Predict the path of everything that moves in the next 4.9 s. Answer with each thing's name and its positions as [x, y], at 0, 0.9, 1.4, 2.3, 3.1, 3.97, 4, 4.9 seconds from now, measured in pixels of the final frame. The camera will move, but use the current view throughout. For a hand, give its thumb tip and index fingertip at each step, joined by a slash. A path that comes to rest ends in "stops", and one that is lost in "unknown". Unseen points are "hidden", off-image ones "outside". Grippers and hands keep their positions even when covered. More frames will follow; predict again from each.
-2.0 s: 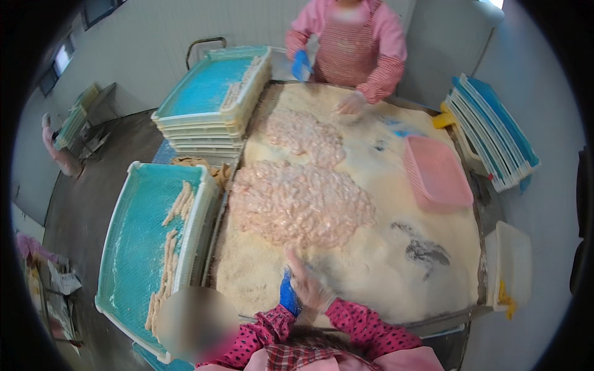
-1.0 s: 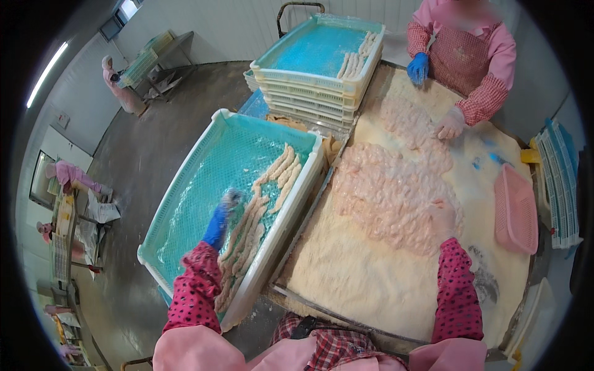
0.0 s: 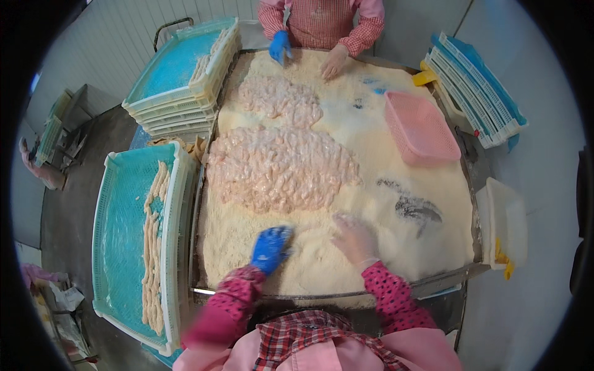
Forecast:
breaded chicken strip: [308, 236] [129, 238] [140, 255] [140, 255] [140, 255] hidden hidden hidden
breaded chicken strip: hidden hidden [338, 156] [321, 249] [312, 250] [142, 302] [143, 303] [140, 290]
breaded chicken strip: hidden hidden hidden hidden hidden [313, 170] [313, 170] [334, 239]
left hand: [291, 248]/[289, 229] [103, 228]/[113, 220] [123, 239]/[136, 234] [306, 264]/[310, 248] [298, 249]/[301, 238] [124, 297]/[129, 287] [129, 298]/[134, 287] [321, 255]/[329, 246]
right hand: [334, 239]/[336, 218] [331, 164]/[330, 158] [338, 159]/[338, 151] [340, 244]/[352, 218] [324, 239]/[325, 218] [313, 175]/[313, 166] [314, 174]/[315, 165] [371, 229]/[374, 218]

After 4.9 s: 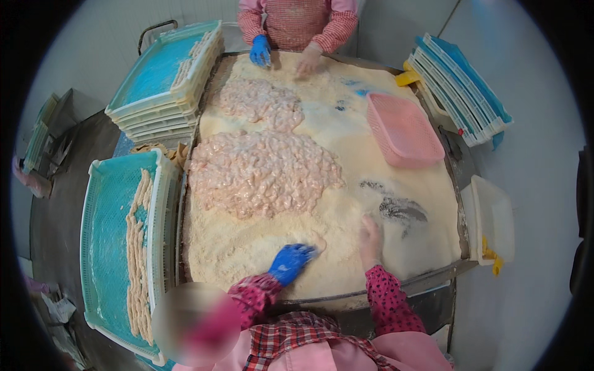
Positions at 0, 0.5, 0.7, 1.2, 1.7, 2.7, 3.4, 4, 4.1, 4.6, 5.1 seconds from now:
breaded chicken strip: [320, 243] [306, 239] [285, 258] [180, 226] [131, 240] [126, 239] stops
breaded chicken strip: hidden hidden hidden hidden hidden [297, 249] [264, 251] [119, 308] [123, 304] stops
breaded chicken strip: hidden hidden hidden hidden hidden hidden hidden hidden [324, 166] [288, 262] [283, 251]
left hand: [307, 260]/[316, 250] [297, 246]/[295, 238] [286, 254]/[288, 246] [152, 222]/[168, 204] [112, 220]/[125, 217] [286, 266]/[288, 249] [258, 249]/[266, 237] [117, 307]/[118, 299] [121, 311]/[121, 302] [234, 280]/[226, 257] [276, 262]/[276, 249]
right hand: [357, 232]/[359, 222] [328, 240]/[327, 226] [285, 254]/[281, 235] [317, 173]/[316, 167] [318, 178]/[316, 167] [346, 245]/[344, 233] [260, 251]/[257, 224] [319, 164]/[320, 159] [324, 165]/[325, 158] [319, 253]/[323, 235] [292, 256]/[290, 244]

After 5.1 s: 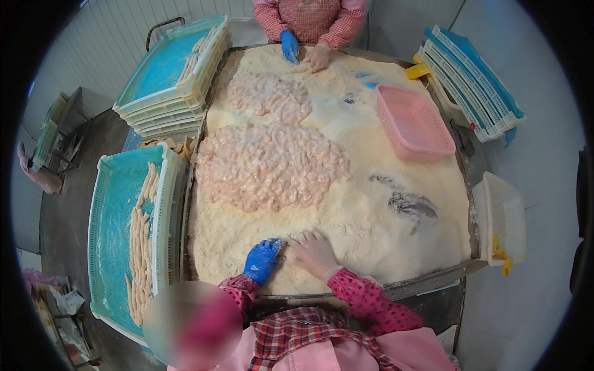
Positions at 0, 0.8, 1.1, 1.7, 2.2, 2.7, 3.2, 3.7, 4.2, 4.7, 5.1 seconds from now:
breaded chicken strip: [290, 245] [285, 255] [253, 258] [128, 290] [125, 285] stops
breaded chicken strip: hidden hidden hidden hidden hidden [328, 230] [276, 242] [294, 247] [272, 249] [290, 246] [300, 238]
left hand: [283, 256]/[283, 243] [273, 248]/[284, 238] [242, 244]/[257, 239] [113, 287]/[120, 282] [123, 296]/[118, 283] [323, 249]/[319, 233] [269, 245]/[269, 240] [292, 261]/[294, 239] [250, 253]/[263, 248] [275, 262]/[281, 252] [290, 246]/[290, 238]
right hand: [299, 250]/[296, 237] [278, 249]/[279, 226] [299, 206]/[307, 188] [339, 182]/[337, 172] [323, 238]/[317, 232] [327, 206]/[334, 198] [335, 227]/[334, 220] [339, 232]/[337, 224] [308, 253]/[306, 240] [318, 240]/[315, 228] [328, 243]/[330, 234]

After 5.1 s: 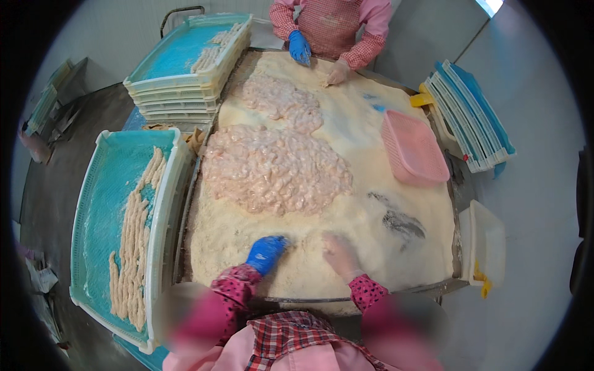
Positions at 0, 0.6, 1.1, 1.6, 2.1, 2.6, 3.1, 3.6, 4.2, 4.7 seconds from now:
breaded chicken strip: [297, 244] [278, 252] [287, 249] [283, 251] [287, 248] [289, 245] [133, 166] [149, 168] stops
breaded chicken strip: hidden hidden hidden hidden hidden hidden [271, 157] [272, 154] [297, 229] [303, 245]
left hand: [287, 251]/[287, 243] [273, 259]/[268, 253] [278, 232]/[291, 215] [292, 259]/[291, 221] [291, 243]/[296, 232] [278, 249]/[278, 225] [119, 155]/[132, 146] [132, 151]/[148, 143] [284, 249]/[285, 237] [287, 265]/[286, 235]
right hand: [324, 251]/[326, 243] [302, 249]/[300, 239] [295, 260]/[297, 231] [281, 298]/[290, 236] [315, 254]/[330, 223] [294, 266]/[302, 222] [282, 167]/[278, 160] [295, 171]/[294, 163] [296, 237]/[302, 229] [313, 254]/[308, 236]

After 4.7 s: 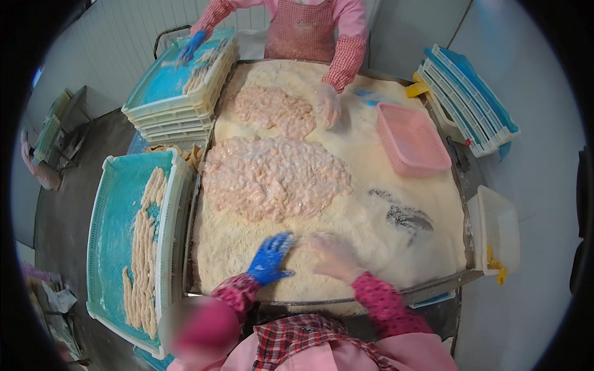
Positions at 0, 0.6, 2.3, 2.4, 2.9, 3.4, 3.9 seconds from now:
breaded chicken strip: [302, 247] [297, 248] [153, 182] [153, 182] [153, 182] hidden hidden
breaded chicken strip: hidden hidden [296, 258] [298, 252] [310, 259] [151, 216] [131, 229]
left hand: [294, 268]/[291, 238] [289, 247]/[297, 238] [280, 271]/[292, 246] [279, 262]/[287, 244] [312, 249]/[317, 240] [128, 214]/[142, 199] [128, 216]/[140, 208]
right hand: [319, 256]/[312, 238] [304, 244]/[309, 223] [303, 266]/[308, 250] [315, 265]/[320, 253] [316, 245]/[319, 228] [287, 189]/[289, 183] [301, 201]/[298, 194]

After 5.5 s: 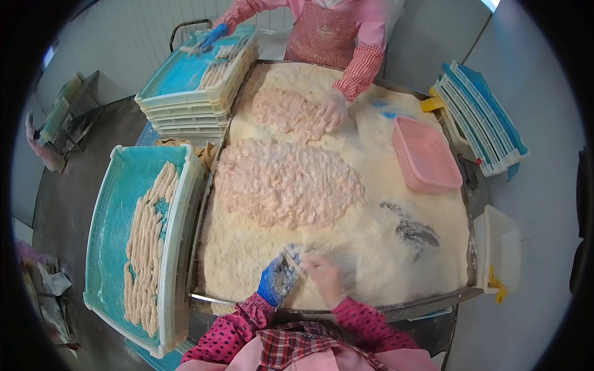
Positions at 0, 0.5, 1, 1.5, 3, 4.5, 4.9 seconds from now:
breaded chicken strip: [294, 263] [281, 269] [153, 187] [172, 189] [167, 189] hidden hidden
breaded chicken strip: hidden hidden hidden hidden [285, 260] [176, 186] [153, 186]
left hand: [282, 262]/[289, 251] [276, 266]/[288, 252] [135, 173]/[152, 170] [169, 183]/[171, 173] [280, 252]/[288, 248] [160, 172]/[167, 170] [145, 165]/[153, 163]
right hand: [307, 268]/[308, 260] [275, 274]/[270, 247] [298, 184]/[291, 179] [315, 256]/[306, 246] [333, 256]/[332, 249] [355, 189]/[359, 186] [365, 190]/[368, 189]

